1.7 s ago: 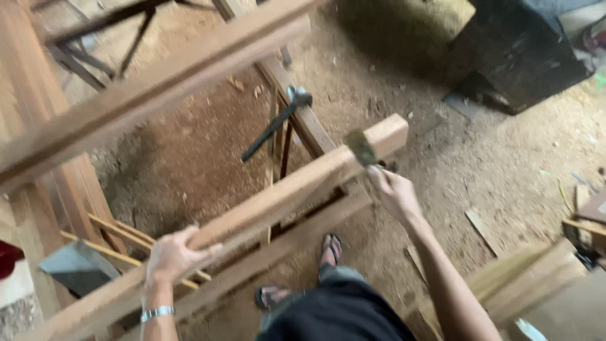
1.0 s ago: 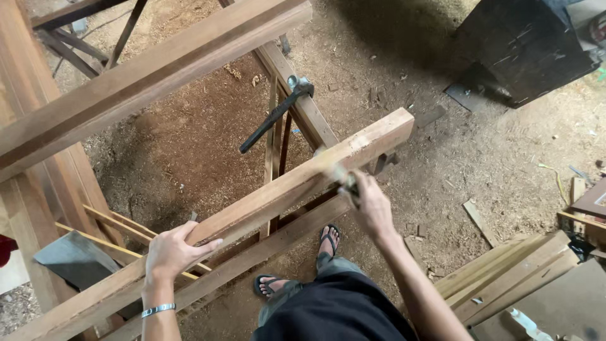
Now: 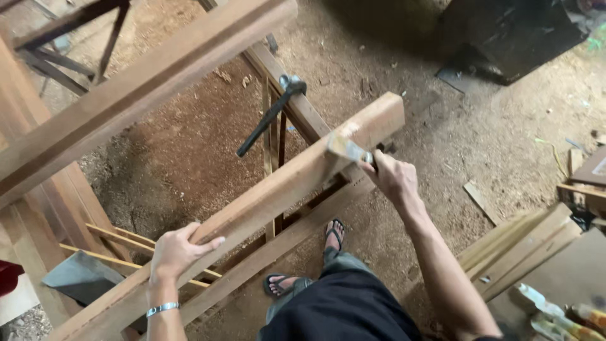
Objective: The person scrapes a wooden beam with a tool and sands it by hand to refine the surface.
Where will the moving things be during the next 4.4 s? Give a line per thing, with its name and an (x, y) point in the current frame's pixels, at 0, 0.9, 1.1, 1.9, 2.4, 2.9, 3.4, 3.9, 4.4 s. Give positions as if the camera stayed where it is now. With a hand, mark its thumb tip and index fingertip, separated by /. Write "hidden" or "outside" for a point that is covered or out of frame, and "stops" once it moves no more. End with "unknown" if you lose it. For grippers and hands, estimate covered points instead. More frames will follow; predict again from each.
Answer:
long planed wooden beam: (223, 227) (223, 236) (223, 237) (225, 234) (224, 234) (234, 234) stops
metal scraper with black and yellow handle: (358, 154) (378, 122) (349, 155) (364, 143) (347, 141) (326, 155) (358, 129) (328, 148) (326, 160)
left hand: (221, 245)/(198, 235) (232, 242)/(212, 245) (230, 243)/(207, 246) (236, 242)/(213, 243) (239, 240)/(217, 246) (241, 238)/(217, 242) (241, 240)/(218, 240) (242, 239)/(218, 232) (244, 240)/(220, 242)
right hand: (347, 174)/(362, 178) (379, 140)/(375, 152) (359, 157)/(366, 167) (357, 160)/(367, 170) (354, 157)/(365, 164) (359, 150)/(366, 157) (360, 150)/(364, 155) (347, 152)/(361, 157) (356, 148)/(358, 161)

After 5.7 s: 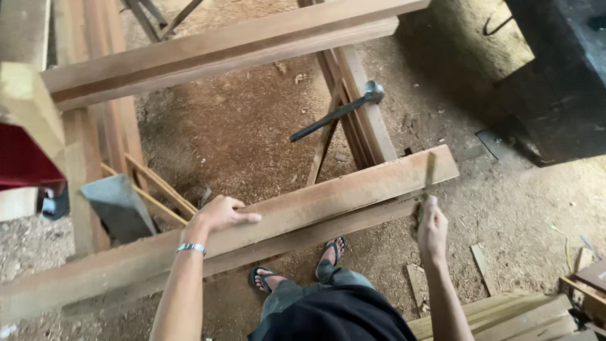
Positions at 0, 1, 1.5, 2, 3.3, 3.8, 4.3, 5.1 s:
long planed wooden beam: (237, 230) (284, 240) (261, 234) (255, 230) (248, 236) (246, 237) (252, 235) (253, 232)
metal scraper with black and yellow handle: (427, 188) (412, 160) (351, 205) (364, 227) (318, 225) (340, 221) (416, 205) (349, 204)
left hand: (260, 223)/(242, 219) (314, 245)/(283, 213) (272, 253)/(258, 217) (251, 257)/(243, 223) (238, 257)/(222, 224) (238, 259)/(221, 227) (242, 259)/(225, 228) (243, 255)/(225, 224)
right hand: (434, 200)/(417, 216) (418, 167)/(406, 184) (348, 202)/(345, 212) (358, 235)/(366, 235) (340, 240)/(343, 237) (364, 227)/(365, 231) (419, 209)/(414, 204) (371, 211)/(368, 215)

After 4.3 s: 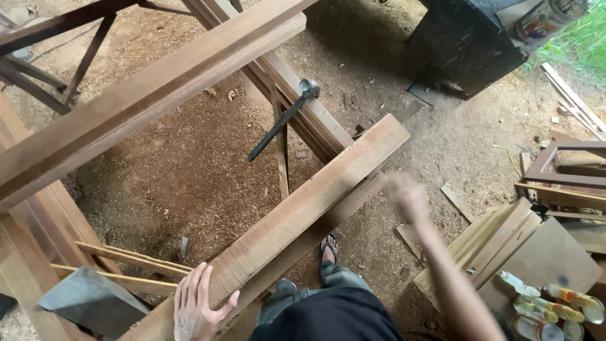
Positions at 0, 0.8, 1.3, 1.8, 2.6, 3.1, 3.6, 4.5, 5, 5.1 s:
long planed wooden beam: (237, 263) (237, 262) (236, 261) (226, 272) (248, 252) (251, 246) (255, 241) stops
metal scraper with black and yellow handle: (386, 178) (325, 198) (337, 187) (376, 185) (359, 204) (316, 228) (297, 239) (342, 209) (323, 207) (312, 218)
left hand: (235, 292)/(205, 268) (234, 288)/(204, 264) (232, 286)/(202, 261) (231, 286)/(202, 260) (235, 282)/(206, 257) (237, 283)/(208, 256) (253, 276)/(236, 256) (193, 324)/(186, 321) (159, 324)/(145, 325) (173, 306)/(158, 304)
right hand: (390, 181)/(384, 178) (348, 197)/(346, 202) (349, 191)/(351, 194) (382, 201)/(390, 194) (369, 216)/(372, 208) (328, 233)/(330, 223) (306, 243)/(315, 227) (352, 219)/(361, 213) (336, 222)/(333, 202) (324, 227)/(329, 212)

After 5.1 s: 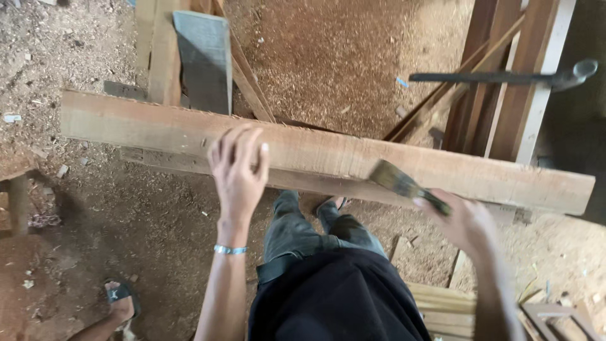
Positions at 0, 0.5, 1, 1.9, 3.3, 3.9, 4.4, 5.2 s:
long planed wooden beam: (317, 153) (317, 153) (311, 166) (306, 169) (310, 170) (326, 169) (321, 168) (320, 167)
metal scraper with black and yellow handle: (411, 189) (401, 174) (394, 157) (357, 135) (323, 133) (317, 142) (360, 136) (362, 124)
left hand: (265, 146)/(258, 133) (251, 129)/(249, 116) (284, 138)/(282, 121) (289, 139)/(273, 114) (286, 139)/(272, 117) (288, 144)/(271, 117) (285, 136)/(271, 115) (286, 133)/(270, 110)
right hand: (420, 206)/(428, 197) (404, 196)/(409, 163) (398, 167)/(412, 172) (367, 141)/(380, 134) (328, 141)/(349, 143) (322, 153)/(338, 156) (373, 146)/(381, 143) (367, 131)/(383, 120)

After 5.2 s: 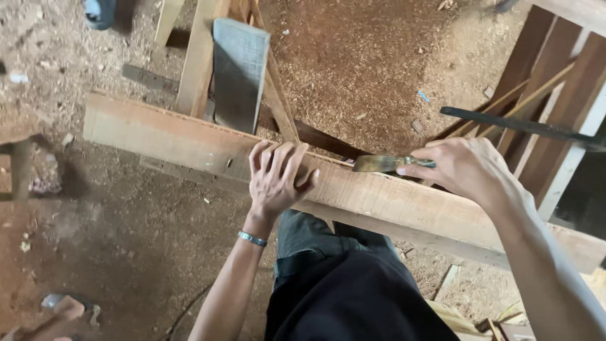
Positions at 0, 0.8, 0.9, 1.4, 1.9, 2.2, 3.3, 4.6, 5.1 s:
long planed wooden beam: (333, 184) (342, 182) (343, 182) (340, 185) (353, 188) (357, 192) (324, 165) (325, 222) (308, 214)
metal scraper with black and yellow handle: (393, 164) (374, 164) (379, 150) (506, 196) (533, 304) (497, 287) (417, 297) (377, 248) (371, 242)
left hand: (313, 167)/(300, 144) (314, 166)/(304, 144) (312, 166)/(303, 142) (316, 187)/(302, 138) (312, 202)/(301, 152) (310, 200)/(304, 155) (269, 179)/(254, 132) (236, 216)/(221, 165) (237, 213)/(216, 172)
right hand: (400, 176)/(415, 162) (379, 179)/(405, 179) (390, 158)/(408, 170) (520, 203)/(483, 195) (545, 322)/(508, 292) (504, 301)/(476, 280) (420, 307)/(399, 293) (377, 265)/(389, 268) (374, 257)/(388, 255)

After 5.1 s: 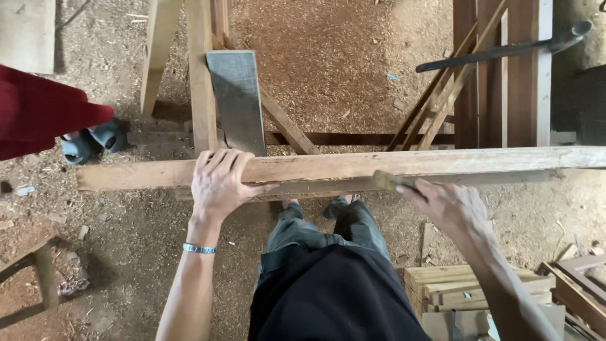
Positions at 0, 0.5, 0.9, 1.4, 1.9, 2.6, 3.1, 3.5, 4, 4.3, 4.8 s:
metal scraper with black and yellow handle: (400, 185) (416, 183) (439, 188) (390, 184) (386, 180) (396, 184) (377, 181) (397, 184) (389, 185) (369, 178) (371, 192)
right hand: (408, 193)/(419, 192) (420, 193)/(425, 190) (428, 190)/(424, 181) (400, 195)/(414, 194) (388, 193)/(402, 199) (387, 191)/(396, 181) (374, 192)/(384, 186) (407, 195)/(399, 176) (384, 190)/(397, 188) (414, 191)/(368, 179) (380, 198)/(368, 186)

